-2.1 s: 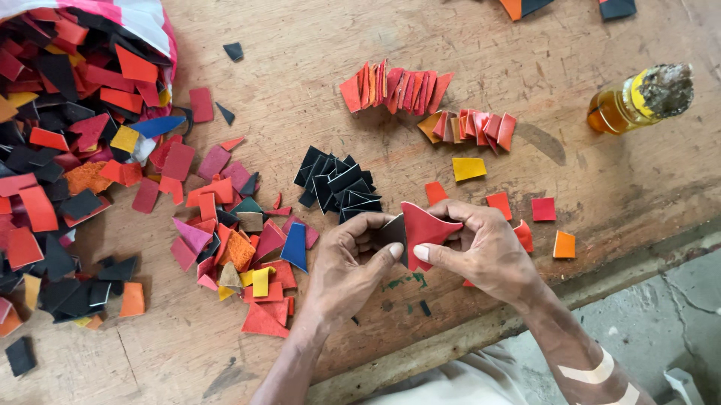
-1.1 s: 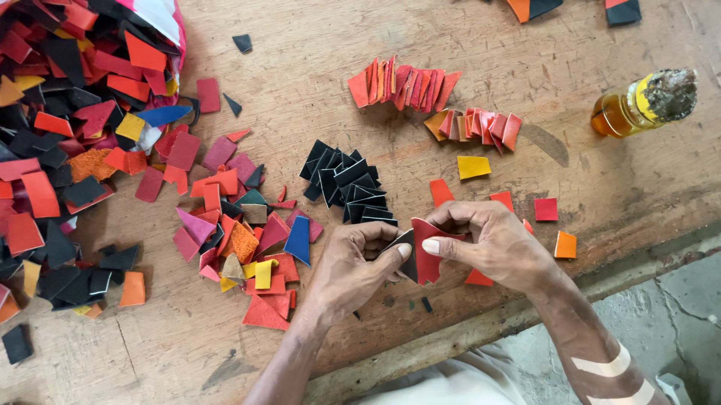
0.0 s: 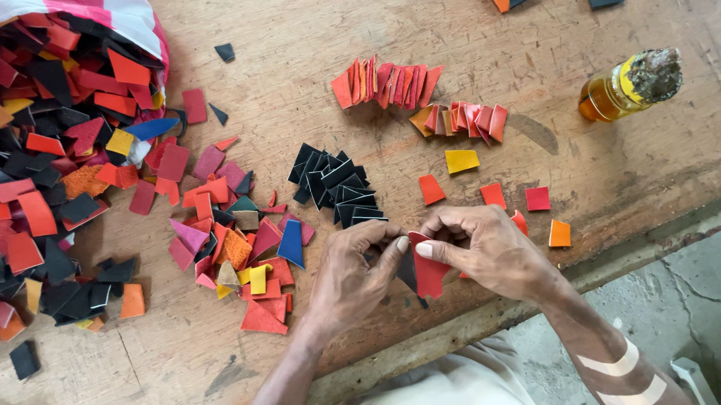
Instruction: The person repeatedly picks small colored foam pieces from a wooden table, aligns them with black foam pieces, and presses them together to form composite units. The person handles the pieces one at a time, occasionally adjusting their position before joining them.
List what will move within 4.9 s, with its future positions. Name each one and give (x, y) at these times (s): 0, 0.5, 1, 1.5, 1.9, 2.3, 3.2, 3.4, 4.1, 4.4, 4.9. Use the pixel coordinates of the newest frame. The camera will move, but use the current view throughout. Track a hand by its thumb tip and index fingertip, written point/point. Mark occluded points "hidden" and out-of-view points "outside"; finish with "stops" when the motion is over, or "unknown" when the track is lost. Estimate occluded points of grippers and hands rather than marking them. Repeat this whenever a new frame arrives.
large red foam piece: (428, 266) (428, 261) (427, 259) (427, 264) (437, 250) (437, 251) (439, 246) (434, 236) (439, 239) (431, 264) (436, 275)
black triangular foam piece: (406, 268) (405, 265) (403, 264) (405, 268) (412, 250) (415, 252) (417, 242) (408, 234) (409, 237) (407, 282) (410, 293)
left hand: (406, 242)/(404, 240) (402, 238)/(411, 239) (401, 236)/(408, 236) (403, 240)/(409, 239) (412, 241)/(417, 237) (411, 244)/(420, 240) (415, 246)/(420, 244) (412, 240)/(415, 230) (419, 252)/(415, 249) (417, 254)/(413, 262) (415, 264)/(398, 278)
right hand: (422, 250)/(420, 245) (421, 243)/(416, 236) (422, 241)/(416, 233) (418, 242)/(415, 239) (434, 234)/(425, 228) (432, 244)/(425, 242) (429, 248)/(426, 247) (424, 253)/(419, 236) (430, 252)/(419, 245) (429, 275)/(423, 259) (435, 288)/(435, 273)

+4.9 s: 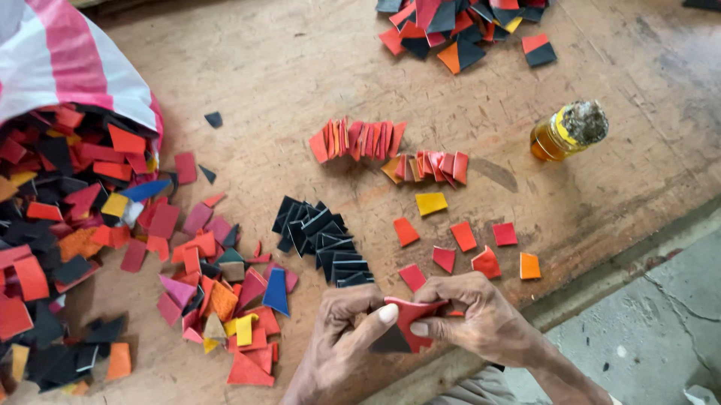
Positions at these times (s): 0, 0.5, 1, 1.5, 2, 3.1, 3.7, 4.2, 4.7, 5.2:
large red foam piece: (415, 320) (451, 69) hidden hidden hidden hidden hidden hidden hidden hidden
black triangular foam piece: (390, 340) (458, 36) hidden hidden hidden hidden hidden hidden hidden hidden
crimson rectangular foam piece: (412, 277) (412, 277) (412, 277) (412, 277) (417, 284) (445, 310) (432, 299) (429, 301) stops
black squarish foam piece: hidden (360, 289) (360, 289) (362, 297) (363, 328) (381, 295) (407, 305) (407, 307) (406, 306) (408, 312)
left hand: (391, 310)/(378, 325) (323, 261)/(319, 257) (348, 305)/(358, 281) (353, 310)/(353, 297) (356, 326)/(349, 317) (382, 297)/(383, 272) (381, 285)/(412, 287) (398, 299)/(411, 287) (398, 299)/(409, 287) (407, 304)/(412, 297)
right hand: (414, 333)/(413, 317) (495, 179)/(486, 153) (533, 205)/(536, 198) (507, 249)/(504, 238) (419, 290)/(416, 271) (455, 314)/(450, 291) (443, 304)/(438, 282) (437, 303)/(433, 281) (437, 303)/(433, 281) (430, 302)/(426, 286)

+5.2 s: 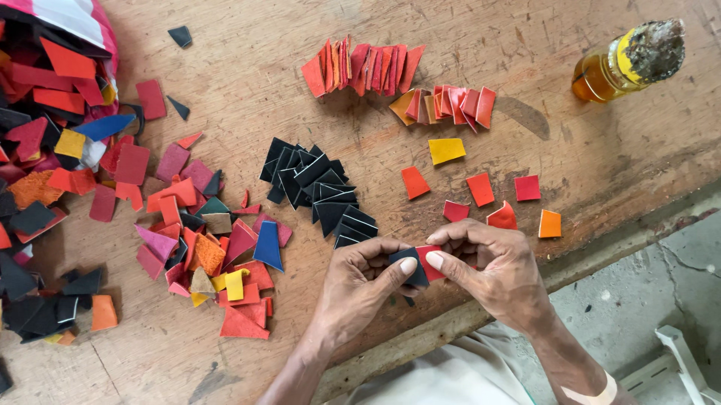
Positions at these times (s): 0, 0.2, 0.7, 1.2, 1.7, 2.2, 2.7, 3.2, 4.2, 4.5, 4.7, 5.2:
crimson rectangular foam piece: (430, 262) (431, 264) (430, 267) (432, 261) (427, 261) (431, 254) (430, 253) (426, 255) (427, 247) (432, 246) (430, 242) (435, 266)
black squarish foam piece: (409, 267) (408, 269) (407, 271) (407, 264) (402, 263) (404, 253) (403, 254) (400, 255) (399, 247) (404, 247) (404, 247) (415, 284)
left hand: (409, 262)/(415, 253) (408, 262)/(416, 254) (410, 261)/(417, 260) (414, 269)/(416, 251) (411, 268)/(414, 252) (411, 269)/(412, 244) (414, 266)/(417, 250) (411, 262)/(411, 268) (412, 263)/(412, 242) (416, 265)/(413, 239) (418, 265)/(416, 244) (387, 244)/(386, 239)
right hand: (435, 260)/(432, 242) (433, 258)/(429, 244) (431, 262)/(426, 250) (438, 268)/(429, 258) (431, 267)/(424, 258) (434, 273)/(427, 253) (429, 269)/(428, 252) (428, 267)/(424, 264) (430, 258)/(426, 252) (429, 264)/(427, 253) (427, 258)/(424, 251) (440, 282)/(429, 267)

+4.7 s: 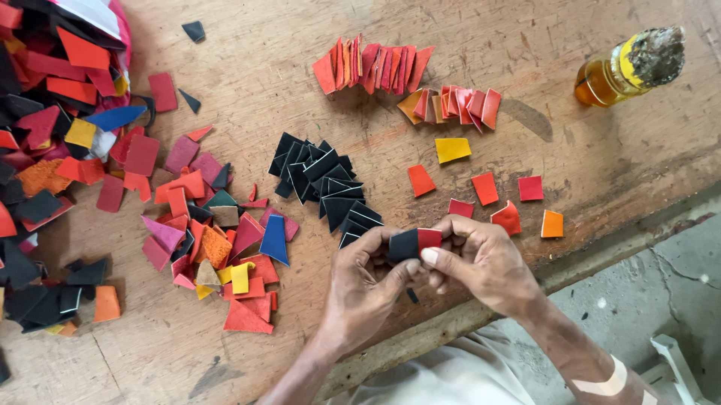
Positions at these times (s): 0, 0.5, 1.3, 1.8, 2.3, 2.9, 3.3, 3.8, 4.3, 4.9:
crimson rectangular foam piece: (429, 241) (433, 264) hidden hidden hidden hidden hidden hidden hidden hidden
black squarish foam piece: (403, 245) (414, 282) hidden hidden hidden hidden hidden hidden hidden hidden
yellow foam piece: (453, 150) (453, 150) (453, 150) (453, 150) (453, 158) (458, 216) (471, 214) (456, 217) (455, 219) (449, 225)
black tapered foam piece: hidden hidden (372, 242) (384, 254) (401, 223) (407, 290) stops
black foam piece: hidden hidden hidden hidden hidden hidden (394, 247) (398, 279) stops
black foam piece: hidden hidden hidden hidden hidden hidden hidden hidden (369, 236) (370, 270)
left hand: (417, 263)/(415, 242) (388, 240)/(387, 236) (345, 260)/(360, 242) (372, 271)/(366, 260) (394, 221)/(405, 206) (343, 263)/(367, 228) (357, 247)/(368, 234) (375, 271)/(367, 260) (357, 239)/(366, 220) (355, 277)/(355, 270)
right hand: (426, 257)/(423, 250) (439, 280)/(428, 266) (637, 154)/(643, 151) (509, 170)/(503, 153) (466, 168)/(473, 155) (471, 223)/(468, 195) (484, 224)/(483, 194) (471, 225)/(468, 197) (469, 226)/(466, 198) (464, 233)/(459, 206)

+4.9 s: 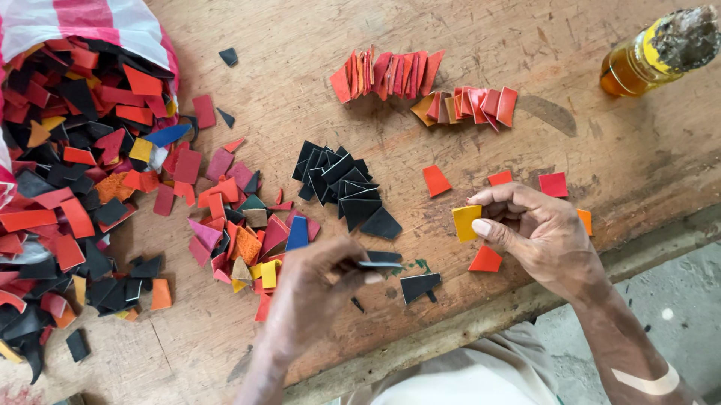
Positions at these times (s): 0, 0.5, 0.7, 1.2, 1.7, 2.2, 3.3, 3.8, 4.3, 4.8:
yellow foam piece: (466, 223) (459, 224) (461, 223) (451, 230) (425, 223) (422, 223) (417, 232) (410, 235) (407, 223) (433, 234)
black trapezoid foam piece: (358, 210) (358, 210) (365, 207) (394, 222) (400, 221) (397, 223) (398, 231) (384, 232) (385, 229) (375, 228)
left hand: (367, 273)/(366, 266) (354, 248)/(376, 212) (357, 239)/(378, 211) (397, 227)/(393, 212) (404, 227)/(403, 206) (402, 228)/(401, 207) (404, 229)/(407, 223) (396, 233)/(398, 224) (381, 227)/(388, 214) (374, 231)/(380, 215)
right hand: (480, 229)/(474, 202) (472, 229)/(467, 203) (474, 231)/(468, 205) (461, 241)/(457, 208) (435, 235)/(434, 200) (435, 235)/(432, 201) (427, 235)/(425, 208) (410, 240)/(413, 211) (434, 266)/(431, 236) (434, 236)/(430, 220)

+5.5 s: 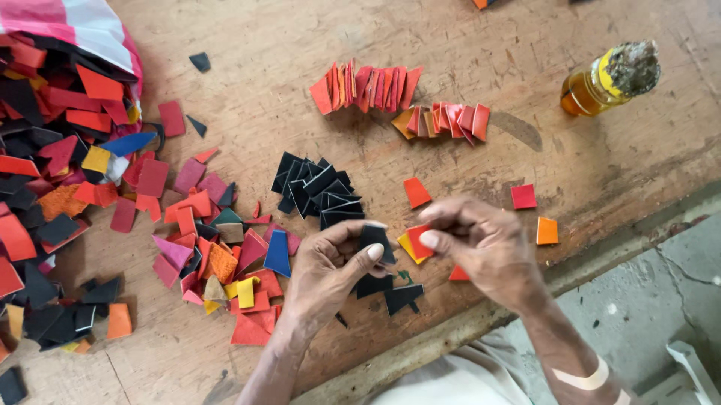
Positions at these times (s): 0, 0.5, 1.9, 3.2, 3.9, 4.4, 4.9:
yellow foam piece: (409, 249) (409, 249) (409, 249) (409, 249) (418, 252) (391, 248) (389, 243)
orange-red rectangular foam piece: (420, 241) (398, 241) (497, 177) stops
orange-red trapezoid foam piece: (417, 192) (417, 192) (419, 218) (448, 199) (448, 179) stops
right hand: (429, 239)/(425, 217) (408, 244)/(403, 216) (418, 228)/(415, 214) (446, 204)/(446, 188) (424, 248)/(418, 224) (405, 250)/(399, 224) (401, 255)/(399, 220)

